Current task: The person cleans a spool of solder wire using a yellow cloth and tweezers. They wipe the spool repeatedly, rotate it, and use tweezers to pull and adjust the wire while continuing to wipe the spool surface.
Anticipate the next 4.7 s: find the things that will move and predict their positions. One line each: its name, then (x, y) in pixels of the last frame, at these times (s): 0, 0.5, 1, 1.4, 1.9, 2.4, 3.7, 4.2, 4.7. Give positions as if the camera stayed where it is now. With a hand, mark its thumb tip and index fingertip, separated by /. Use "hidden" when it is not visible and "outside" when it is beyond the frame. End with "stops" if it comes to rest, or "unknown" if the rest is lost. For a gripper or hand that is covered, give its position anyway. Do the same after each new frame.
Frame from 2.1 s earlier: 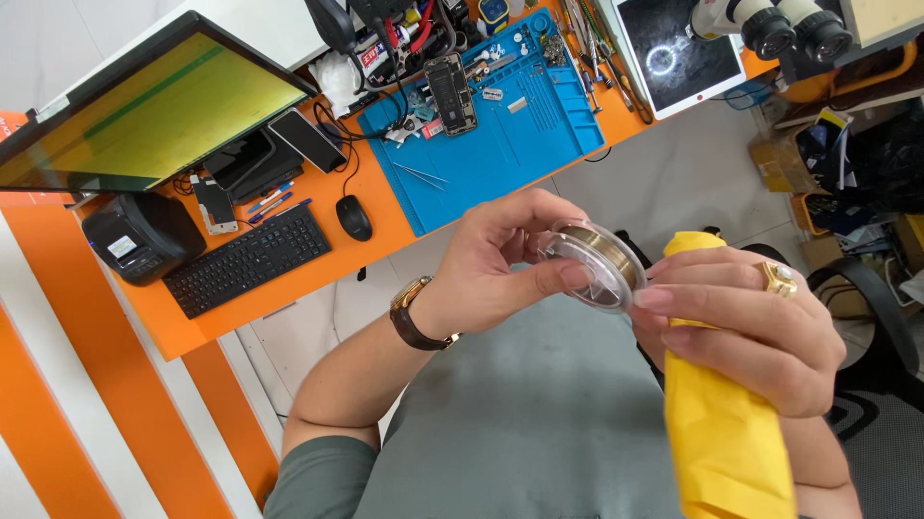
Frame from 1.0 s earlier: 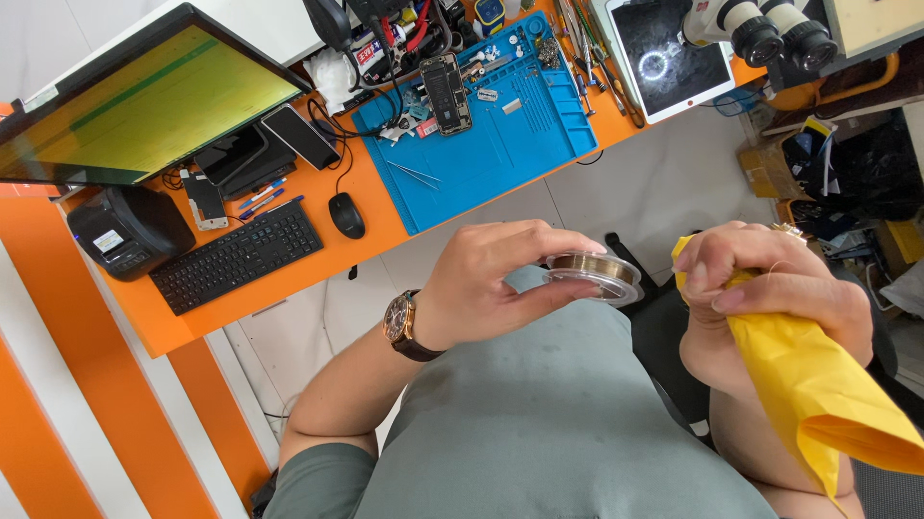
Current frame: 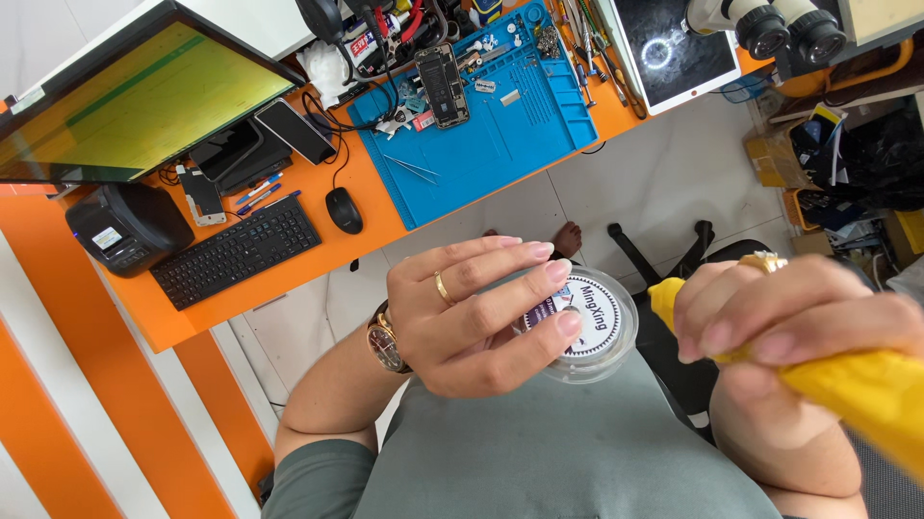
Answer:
clear plastic spool of wire: (577, 323) (576, 312) (525, 270) (443, 249) (387, 253) (320, 215) (668, 356) (757, 269) outside
rolled yellow cloth: (823, 372) (747, 389) (693, 279) (598, 237) (455, 134) (380, 233) (703, 329) (803, 257) outside
left hand: (568, 333)/(571, 321) (559, 320)/(570, 316) (518, 277)/(525, 271) (439, 245)/(444, 241) (394, 256)/(383, 247) (330, 214)/(322, 198) (696, 368)/(689, 371) (813, 249)/(788, 271) outside
right hand: (735, 370)/(772, 348) (606, 348)/(633, 311) (614, 311)/(612, 310) (546, 256)/(542, 258) (429, 155)/(434, 162) (375, 208)/(392, 225) (720, 344)/(725, 339) (905, 365)/(891, 341) outside

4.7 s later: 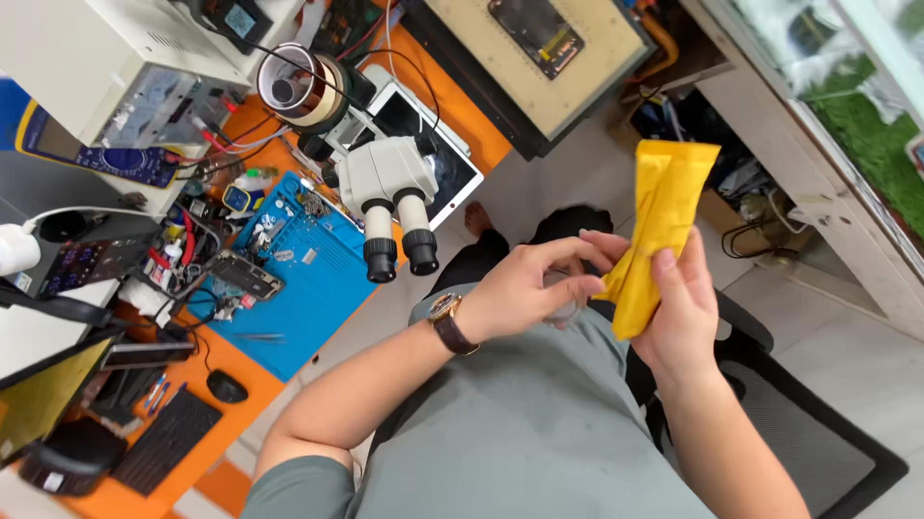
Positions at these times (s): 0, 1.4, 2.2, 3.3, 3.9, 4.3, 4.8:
clear plastic spool of wire: (564, 293) (409, 33) (395, 46) (395, 43) (404, 40) (412, 56) (415, 75)
rolled yellow cloth: (658, 231) outside outside outside outside outside outside
left hand: (605, 283)/(607, 268) (392, 15)/(413, 51) (378, 30)/(398, 61) (379, 26)/(394, 60) (390, 22)/(406, 57) (396, 37)/(412, 77) (400, 58)/(416, 90)
right hand: (670, 246)/(671, 201) outside outside outside (714, 1)/outside (721, 2)/outside (716, 19)/outside

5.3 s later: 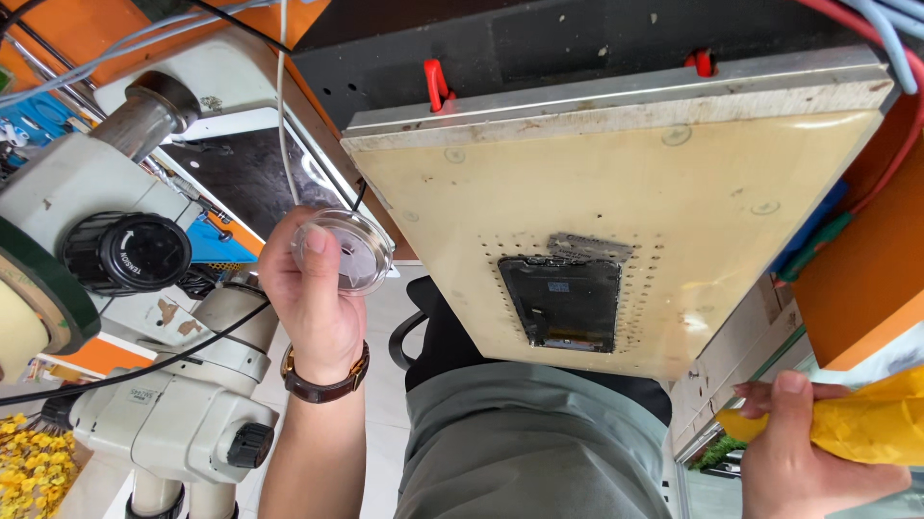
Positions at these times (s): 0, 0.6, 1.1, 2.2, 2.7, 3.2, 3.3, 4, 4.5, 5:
clear plastic spool of wire: (344, 251) (304, 234) (336, 236) (349, 232) (320, 224) (313, 218) (321, 222) (358, 238) (284, 211) (343, 238)
rolled yellow cloth: (849, 425) (834, 405) (843, 434) (827, 429) (834, 427) (809, 424) (804, 425) (797, 434) (791, 424) (746, 431)
left hand: (320, 236)/(345, 246) (270, 213)/(309, 249) (307, 217)/(330, 236) (326, 218)/(347, 225) (293, 204)/(321, 234) (281, 205)/(310, 220) (296, 215)/(321, 221) (350, 232)/(362, 226) (247, 197)/(292, 212) (330, 234)/(347, 230)
right hand: (796, 361)/(840, 407) (764, 348)/(765, 384) (782, 378)/(785, 410) (758, 384)/(762, 414) (765, 381)/(766, 413) (737, 390)/(745, 416) (736, 394)/(743, 422) (736, 408)/(743, 434) (724, 402)/(733, 427) (695, 410)/(706, 432)

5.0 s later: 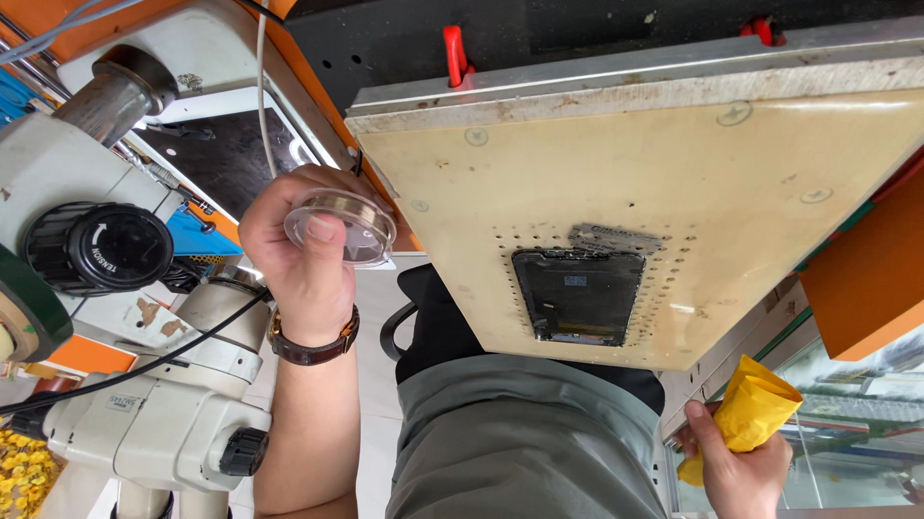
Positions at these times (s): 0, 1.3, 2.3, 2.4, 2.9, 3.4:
clear plastic spool of wire: (341, 226) (333, 223) (311, 209) (302, 203) (232, 180) (289, 192)
rolled yellow cloth: (744, 417) (771, 419) (808, 422) (814, 422) (794, 410) (805, 413)
left hand: (328, 222)/(344, 218) (308, 211)/(338, 218) (275, 194)/(322, 202) (257, 187)/(307, 190) (168, 167)/(237, 168) (241, 181)/(293, 182)
right hand: (693, 398)/(704, 419) (717, 403)/(729, 425) (748, 400)/(757, 423) (751, 397)/(762, 420) (728, 394)/(741, 421) (743, 398)/(756, 421)

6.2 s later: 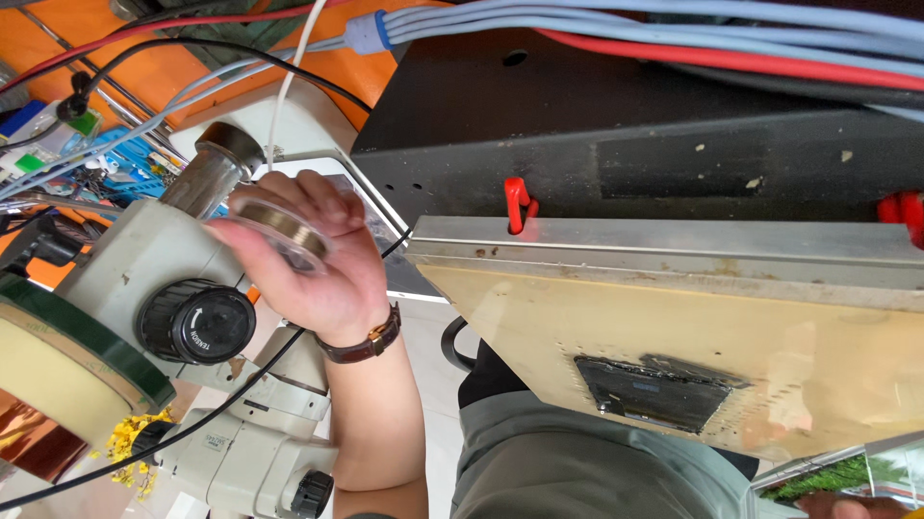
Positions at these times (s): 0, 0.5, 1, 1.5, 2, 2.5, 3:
clear plastic spool of wire: (279, 234) (286, 233) (303, 226) (272, 199) (250, 151) (246, 171) (244, 195)
left hand: (219, 226)/(294, 222) (225, 227)/(302, 223) (229, 228)/(312, 207) (173, 189)/(256, 188) (179, 142)/(212, 100) (188, 153)/(226, 153) (180, 212)/(242, 164)

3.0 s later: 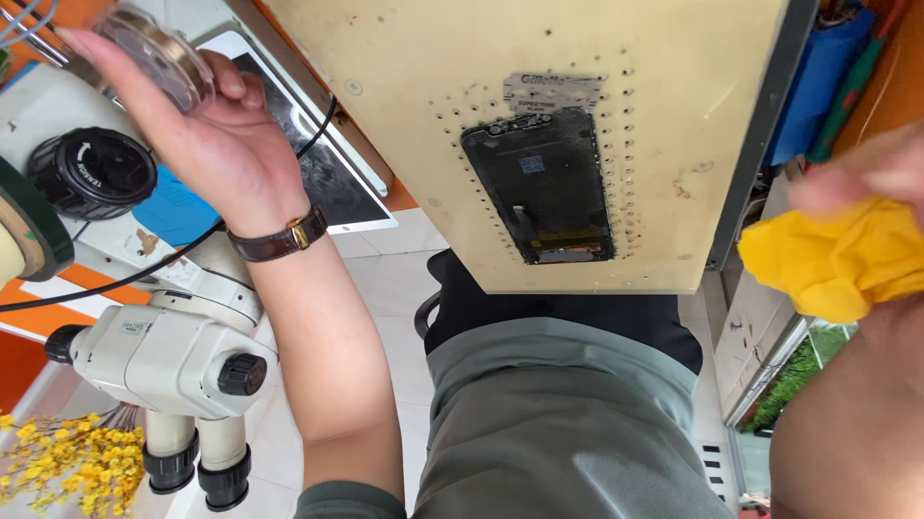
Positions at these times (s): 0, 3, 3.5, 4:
clear plastic spool of wire: (156, 58) (248, 113) (371, 282) hidden
left hand: (82, 50)/(154, 36) (182, 103)/(248, 105) (354, 295)/(362, 236) unknown

